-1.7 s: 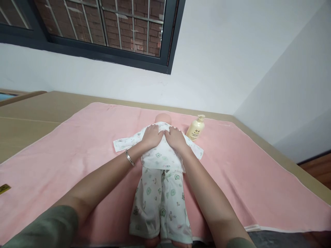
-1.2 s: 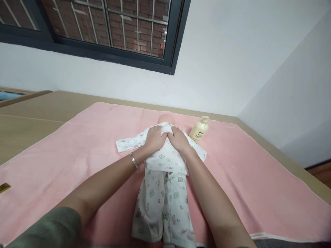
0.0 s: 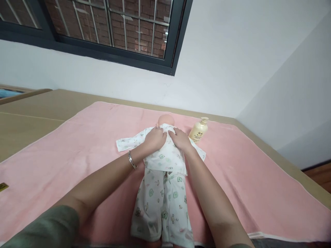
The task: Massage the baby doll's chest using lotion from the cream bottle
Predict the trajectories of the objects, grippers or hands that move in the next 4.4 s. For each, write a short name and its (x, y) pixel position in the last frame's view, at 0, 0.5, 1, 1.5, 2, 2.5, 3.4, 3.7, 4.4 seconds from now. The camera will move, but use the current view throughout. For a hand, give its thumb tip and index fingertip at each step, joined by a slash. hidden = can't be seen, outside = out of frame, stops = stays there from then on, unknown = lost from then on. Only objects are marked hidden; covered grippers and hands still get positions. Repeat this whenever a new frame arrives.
left hand: (164, 131)/(164, 134) (161, 129)/(162, 129) (159, 129)/(162, 127) (160, 129)/(162, 128) (161, 129)/(162, 127) (186, 114)/(196, 120) (176, 117)/(189, 125) (169, 111)/(188, 120) (169, 110)/(189, 116)
right hand: (170, 130)/(171, 129) (169, 131)/(169, 130) (169, 130)/(166, 126) (167, 130)/(166, 124) (179, 128)/(175, 126) (205, 123)/(209, 110) (199, 126)/(197, 115) (189, 114)/(184, 108) (182, 120)/(185, 102)

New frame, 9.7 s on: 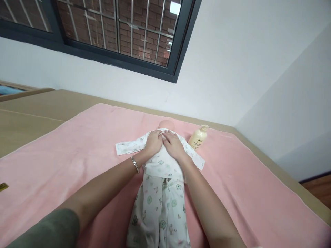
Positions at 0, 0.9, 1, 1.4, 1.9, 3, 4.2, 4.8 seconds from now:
left hand: (159, 135)/(164, 133) (163, 136)/(163, 135) (163, 135)/(163, 135) (166, 139)/(166, 137) (168, 143)/(168, 140) (162, 137)/(162, 133) (165, 137)/(162, 138) (163, 138)/(163, 140)
right hand: (164, 139)/(161, 133) (169, 139)/(169, 139) (169, 140)/(168, 140) (172, 137)/(169, 136) (172, 137)/(169, 139) (168, 137)/(170, 133) (168, 140)/(167, 142) (169, 140)/(170, 140)

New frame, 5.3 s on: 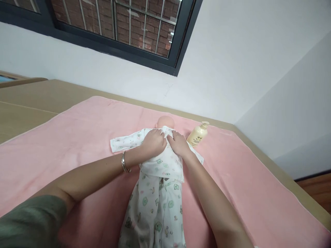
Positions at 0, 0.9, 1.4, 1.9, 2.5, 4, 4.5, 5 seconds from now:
left hand: (163, 138)/(163, 138) (163, 135)/(164, 130) (162, 135)/(161, 127) (163, 136)/(163, 133) (164, 140)/(162, 133) (163, 136)/(161, 138) (185, 113)/(191, 117) (189, 113)/(196, 120)
right hand: (168, 134)/(169, 134) (170, 134)/(169, 134) (168, 136)/(168, 136) (168, 135)/(168, 133) (168, 136)/(169, 132) (165, 137)/(169, 133) (205, 121)/(207, 112) (201, 127)/(203, 118)

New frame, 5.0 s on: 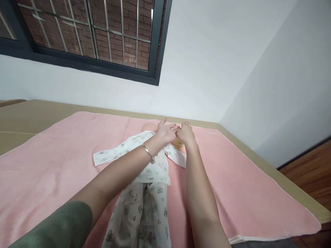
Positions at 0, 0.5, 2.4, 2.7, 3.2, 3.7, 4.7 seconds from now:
left hand: (167, 118)/(176, 123) (150, 129)/(156, 128) (152, 174)/(162, 144) (141, 156)/(153, 128) (137, 122)/(140, 119) (141, 139)/(146, 136) (146, 139)/(146, 139)
right hand: (181, 129)/(183, 121) (179, 128)/(181, 123) (157, 146)/(159, 118) (116, 187)/(144, 127) (147, 135)/(153, 116) (148, 139)/(148, 135) (151, 143)/(152, 144)

